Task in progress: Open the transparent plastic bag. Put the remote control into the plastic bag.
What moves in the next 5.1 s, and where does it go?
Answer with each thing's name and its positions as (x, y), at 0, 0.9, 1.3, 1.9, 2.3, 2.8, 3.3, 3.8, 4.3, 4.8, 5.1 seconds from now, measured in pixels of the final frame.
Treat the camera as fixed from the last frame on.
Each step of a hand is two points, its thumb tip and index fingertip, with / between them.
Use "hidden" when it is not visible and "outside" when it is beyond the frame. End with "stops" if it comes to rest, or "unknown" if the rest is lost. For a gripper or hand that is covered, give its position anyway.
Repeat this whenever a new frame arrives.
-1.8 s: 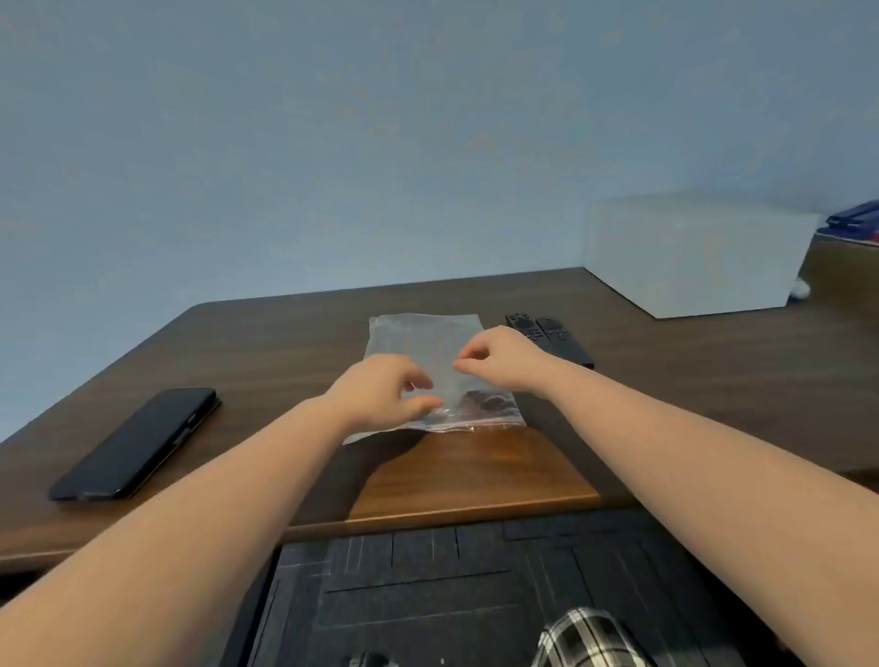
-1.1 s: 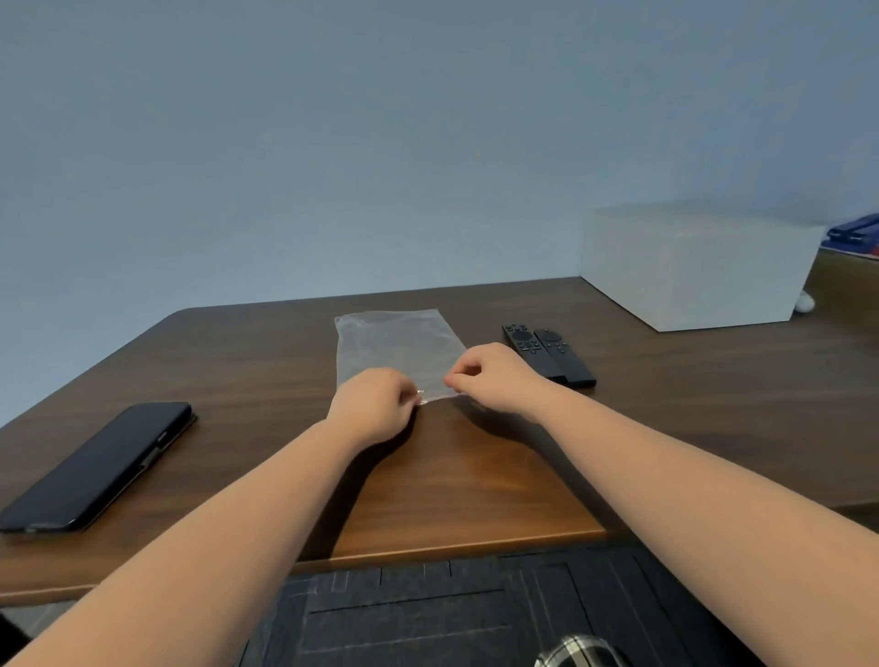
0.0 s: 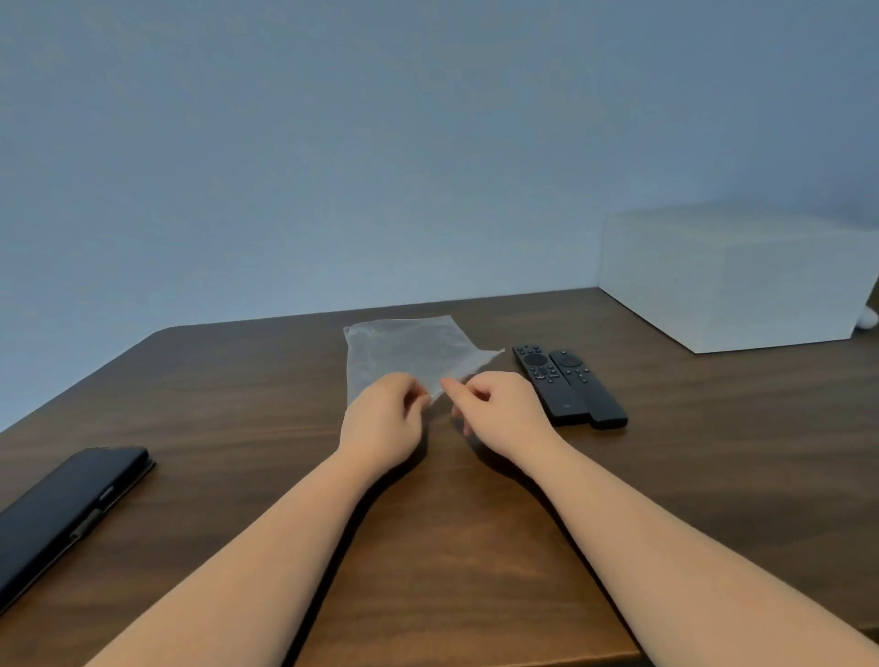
transparent plastic zip bag: (409, 355) (456, 358) (436, 357) (438, 360) (425, 355) (405, 362) (402, 355) (428, 358) (417, 358) (409, 352) (411, 348)
black remote with many buttons: (548, 382) (548, 382) (548, 382) (548, 382) (532, 366) (510, 356) (421, 374) (440, 385) (417, 402) (405, 384) (390, 358)
left hand: (424, 392)/(425, 397) (411, 381)/(424, 373) (386, 385)/(385, 334) (370, 383)/(395, 366) (362, 379)/(378, 320) (346, 395)/(356, 316) (373, 399)/(357, 326) (399, 404)/(420, 329) (393, 407)/(410, 337) stops
right hand: (443, 376)/(465, 417) (454, 394)/(449, 417) (468, 392)/(459, 417) (501, 352)/(512, 346) (528, 395)/(533, 372) (518, 351)/(516, 341) (444, 375)/(453, 375) (438, 396)/(440, 374) (430, 424)/(436, 414) (417, 396)/(427, 391) (409, 375)/(428, 385)

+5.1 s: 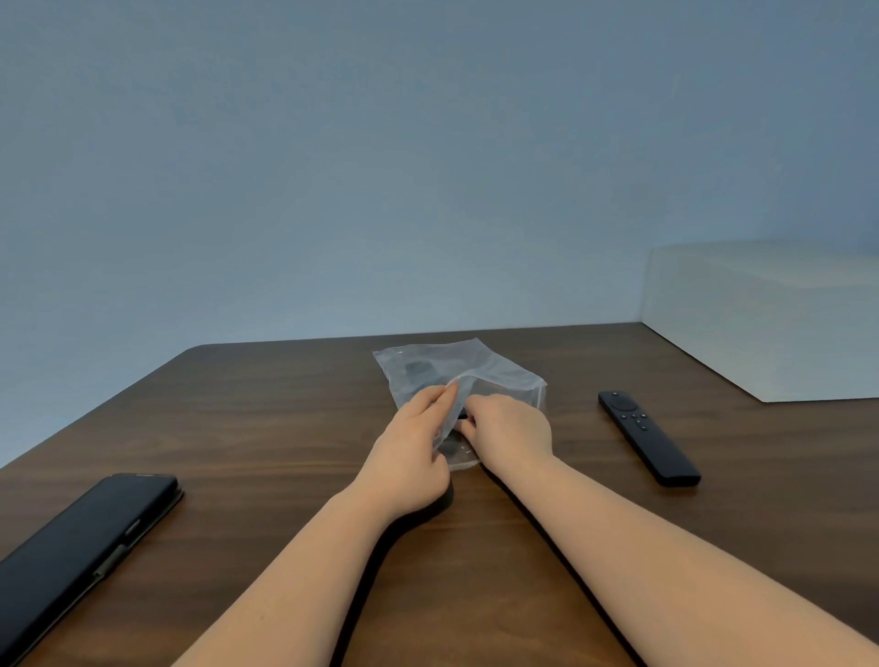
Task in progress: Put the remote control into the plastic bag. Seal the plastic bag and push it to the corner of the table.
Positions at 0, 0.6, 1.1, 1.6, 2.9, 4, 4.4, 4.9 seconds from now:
slim black remote: (648, 437) (637, 428) (629, 421) (503, 422) (506, 416) (470, 392) stops
left hand: (432, 448)/(457, 375) (450, 425)/(455, 385) (439, 431)/(454, 386) (437, 425)/(449, 375) (443, 428)/(457, 378) (453, 432)/(456, 435) (459, 421)/(461, 394) (458, 418)/(457, 414)
right hand: (451, 413)/(470, 424) (570, 409)/(582, 394) (630, 427)/(625, 395) (513, 444)/(500, 426) (504, 444)/(522, 419) (542, 384)/(523, 378) (477, 421)/(464, 388) (465, 417)/(456, 404)

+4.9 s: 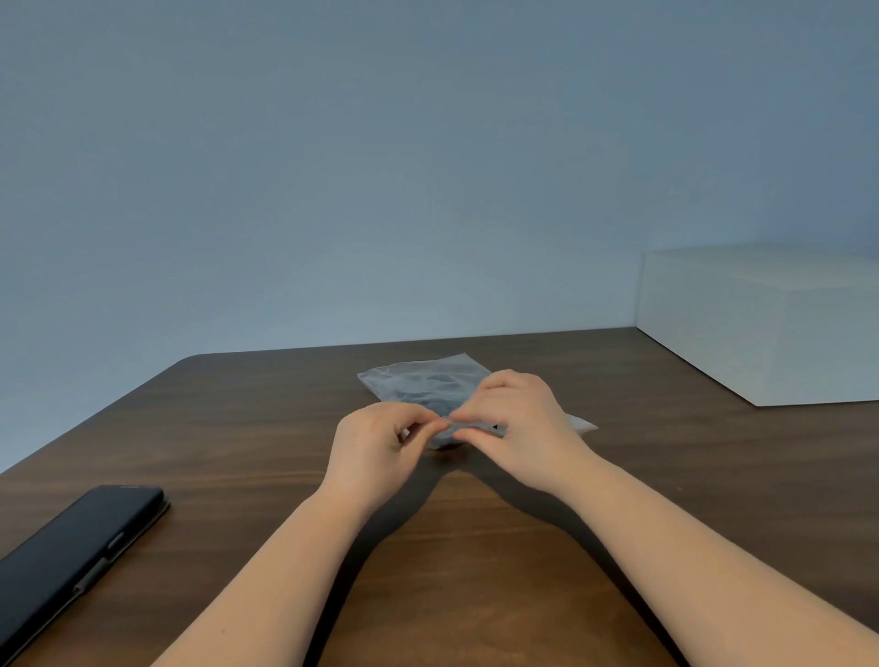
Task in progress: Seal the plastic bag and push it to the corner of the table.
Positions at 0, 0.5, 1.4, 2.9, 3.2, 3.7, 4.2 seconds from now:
transparent plastic zip bag: (442, 393) (439, 399) (435, 398) (430, 405) (429, 407) (441, 409) (447, 437)
left hand: (445, 426)/(444, 422) (440, 422)/(439, 419) (443, 423)/(443, 425) (384, 415)/(386, 432) (373, 415)/(374, 431) (373, 421)/(376, 435) (394, 400)/(397, 416)
right hand: (451, 425)/(443, 411) (462, 408)/(449, 398) (448, 417)/(437, 404) (499, 437)/(501, 445) (508, 434)/(511, 445) (568, 424)/(549, 435) (533, 412)/(512, 398)

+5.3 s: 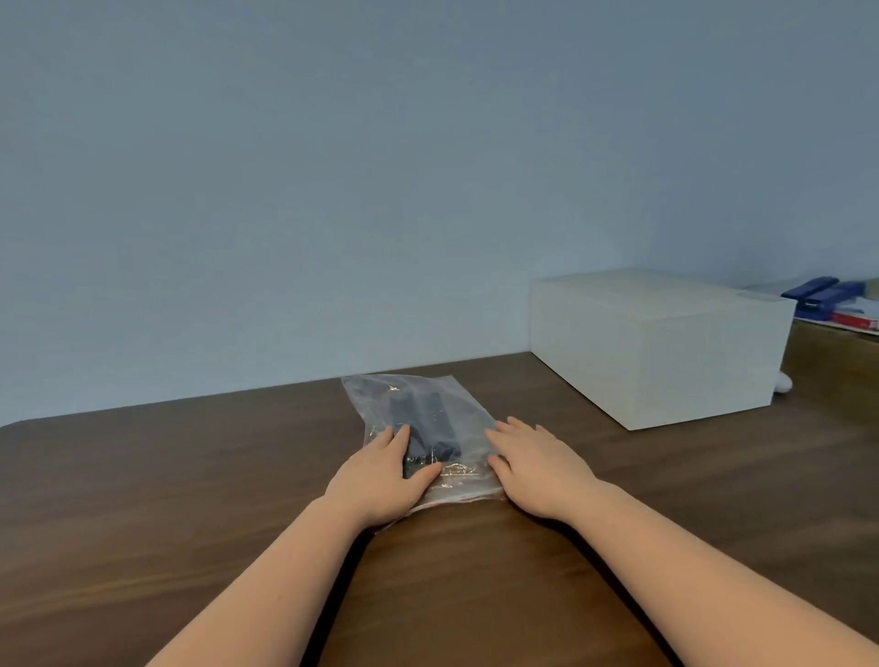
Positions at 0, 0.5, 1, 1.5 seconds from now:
transparent plastic zip bag: (430, 433) (497, 396) (509, 391) (507, 399)
black remote with many buttons: (408, 424) (483, 387) (496, 381) (498, 387)
slim black remote: (437, 419) (511, 385) (522, 378) (524, 384)
left hand: (442, 459)/(410, 416) (519, 415)/(485, 382) (524, 409)/(487, 389) (479, 418)/(456, 418)
right hand: (490, 450)/(484, 437) (531, 413)/(533, 418) (543, 408)/(550, 416) (560, 404)/(573, 424)

